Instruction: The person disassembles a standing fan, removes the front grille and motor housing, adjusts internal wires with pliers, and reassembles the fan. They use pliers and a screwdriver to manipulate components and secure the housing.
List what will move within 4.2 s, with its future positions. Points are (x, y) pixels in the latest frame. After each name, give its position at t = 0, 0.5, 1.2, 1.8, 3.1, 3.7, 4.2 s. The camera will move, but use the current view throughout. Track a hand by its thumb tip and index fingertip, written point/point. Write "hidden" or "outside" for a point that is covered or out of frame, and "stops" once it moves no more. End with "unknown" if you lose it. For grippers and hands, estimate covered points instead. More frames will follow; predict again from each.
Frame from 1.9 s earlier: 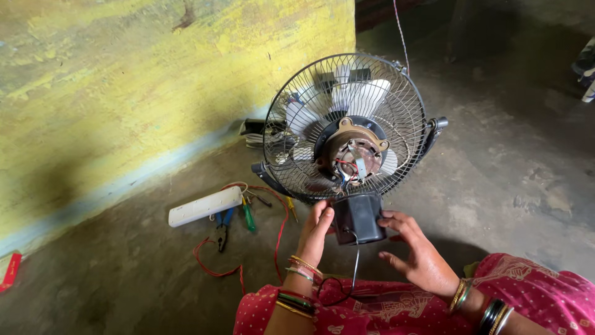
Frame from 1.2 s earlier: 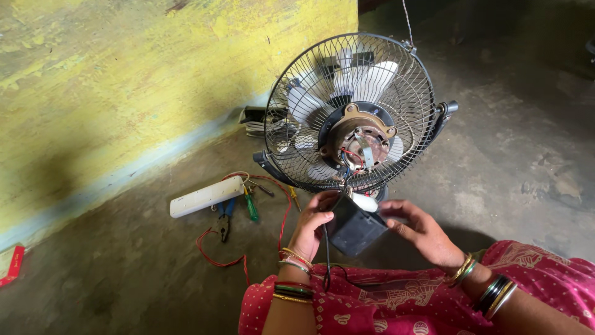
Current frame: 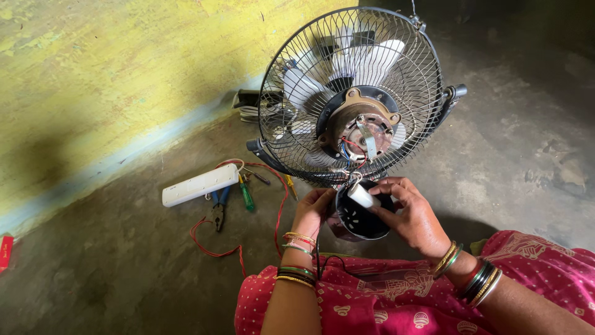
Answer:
black plastic motor cover: (360, 213) (364, 207) (356, 194) stops
white cylindrical capacitor: (363, 196) (364, 193) (354, 188) stops
left hand: (330, 189)/(336, 189) (330, 190)/(335, 186) (326, 179)/(317, 168) (325, 179)/(325, 176) (323, 176)/(324, 172) stops
right hand: (375, 212)/(373, 193) (387, 203)/(386, 187) (416, 194)/(417, 196) (414, 207)/(415, 204) (415, 193)/(416, 185) (396, 137)/(412, 133) (398, 141)/(408, 136)

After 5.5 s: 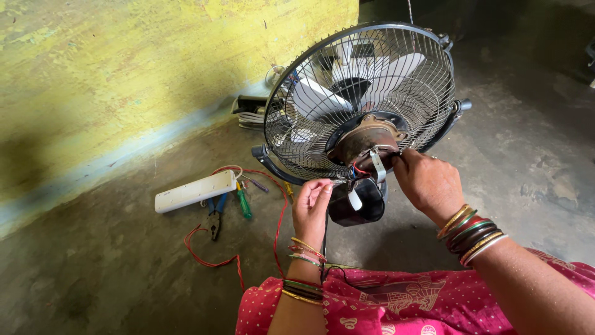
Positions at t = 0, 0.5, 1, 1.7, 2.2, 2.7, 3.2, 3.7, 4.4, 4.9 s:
blue-handled pliers: (215, 217) (215, 217) (215, 217) (215, 217) (213, 208) (223, 218) (230, 224) (211, 209) (325, 223) (392, 203)
left hand: (327, 187)/(327, 181) (327, 188)/(327, 182) (330, 187)/(330, 182) (267, 175)/(269, 174) (235, 208)/(206, 207) (235, 234)/(216, 228) (247, 255)/(239, 259) (208, 216)/(211, 223) (273, 215)/(280, 210) (333, 173)/(331, 171)
right hand: (395, 160)/(406, 165) (396, 165)/(400, 170) (396, 162)/(400, 164) (393, 175)/(406, 183) (292, 210)/(295, 204) (289, 227)/(291, 220) (301, 245)/(304, 239) (321, 240)/(318, 231) (355, 252)/(347, 185) (407, 235)/(415, 197)

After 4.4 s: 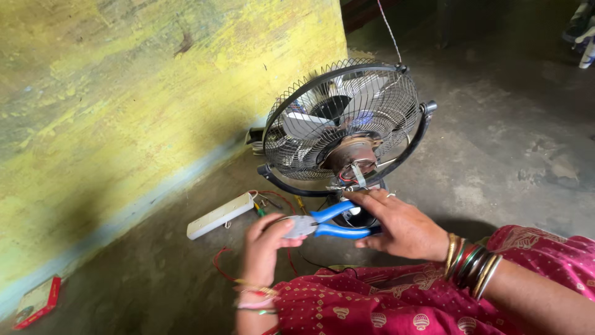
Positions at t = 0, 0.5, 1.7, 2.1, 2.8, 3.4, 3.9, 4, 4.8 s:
blue-handled pliers: (327, 222) (394, 201) (406, 184) (409, 180) (408, 179) stops
electric fan with black wire grille: (342, 126) (342, 126) (330, 135) (333, 131) stops
left hand: (286, 223)/(293, 219) (333, 181)/(333, 180) (345, 196)/(343, 194) (340, 187)/(339, 190) (333, 179)/(333, 181) (331, 174)/(338, 179) (328, 157)/(332, 163) (328, 155)/(333, 161) (322, 178)/(318, 175)
right hand: (360, 247)/(343, 189) (415, 230)/(417, 194) (410, 214)/(420, 192) stops

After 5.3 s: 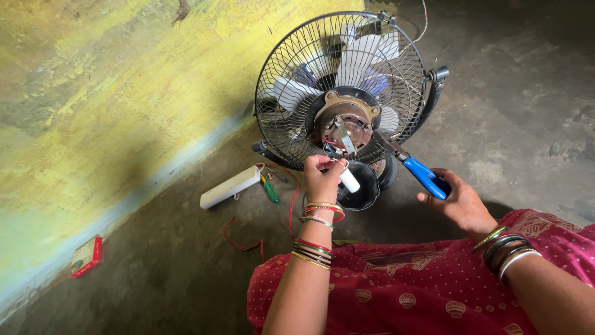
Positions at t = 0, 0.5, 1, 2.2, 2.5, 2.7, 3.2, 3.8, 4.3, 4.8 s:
black plastic motor cover: (358, 187) (358, 187) (358, 187) (358, 187) (358, 187) (358, 187) (358, 187) (358, 189) (378, 197) (389, 194)
blue-handled pliers: (410, 163) (406, 167) (405, 165) (413, 159) (419, 155) (437, 144) (511, 161) (507, 173) (502, 173) (502, 173)
white cylindrical capacitor: (349, 180) (349, 180) (349, 180) (349, 180) (349, 180) (349, 180) (349, 180) (349, 180) (362, 195) (372, 191)
left hand: (344, 159)/(329, 158) (355, 154)/(327, 153) (335, 157)/(327, 154) (337, 132)/(332, 125) (338, 135)/(332, 127) (339, 138)/(331, 132) (320, 166)/(318, 162) (354, 193)/(334, 175) (370, 195)/(364, 188) (377, 209)/(367, 189)
right hand: (414, 194)/(429, 170) (412, 197)/(425, 173) (410, 196)/(424, 172) (411, 190)/(426, 169) (414, 185)/(430, 166) (425, 173)/(441, 160) (470, 162)/(486, 174) (495, 178)/(520, 170) (432, 180)/(426, 172) (420, 205)/(410, 177)

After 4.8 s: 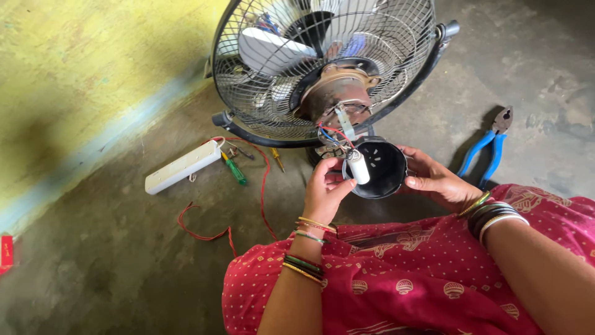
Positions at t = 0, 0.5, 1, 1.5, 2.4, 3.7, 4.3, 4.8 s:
black plastic motor cover: (376, 169) (375, 170) (375, 172) (378, 177) (374, 168) (376, 177) (378, 162) (380, 155)
white cylindrical capacitor: (358, 167) (361, 167) (360, 165) (360, 179) (363, 160) (362, 178) (363, 171) (374, 169)
left hand: (354, 183)/(343, 162) (355, 184)/(345, 161) (365, 179)/(344, 152) (350, 167)/(347, 156) (346, 163)/(344, 148) (334, 164)/(336, 161) (334, 161)/(333, 166) (337, 159)/(335, 161)
right hand: (404, 179)/(389, 148) (405, 176)/(388, 142) (395, 190)/(392, 143) (407, 174)/(393, 154) (393, 155)/(392, 138) (360, 184)/(366, 162) (360, 195)/(372, 154) (376, 192)/(375, 149)

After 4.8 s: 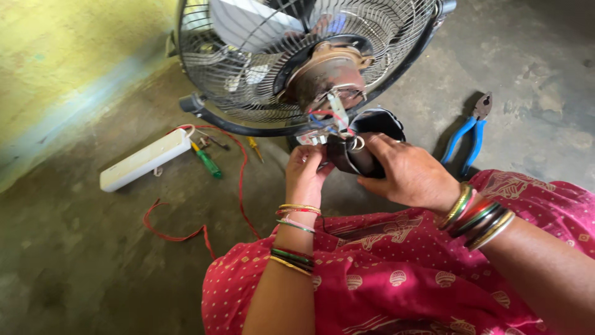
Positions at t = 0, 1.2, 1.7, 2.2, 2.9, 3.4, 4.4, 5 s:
black plastic motor cover: (364, 144) (349, 181) (349, 181) (349, 181) (354, 182) (351, 181) (347, 177) (359, 163)
white cylindrical capacitor: (363, 160) (366, 142) (366, 142) (366, 142) (366, 142) (366, 142) (366, 142) hidden
left hand: (318, 149)/(315, 151) (351, 127)/(354, 112) (335, 103)/(351, 103) (332, 103)/(348, 101) (327, 106)/(341, 104) (332, 114)/(330, 114) (308, 176)/(311, 172) (351, 178)/(337, 163)
right hand: (362, 183)/(360, 138) (493, 58)/(485, 57) (488, 61)/(475, 62) (467, 73)/(461, 71) (390, 147)/(356, 138) (393, 127)/(353, 144) (382, 135)/(355, 146) (384, 139)/(358, 142)

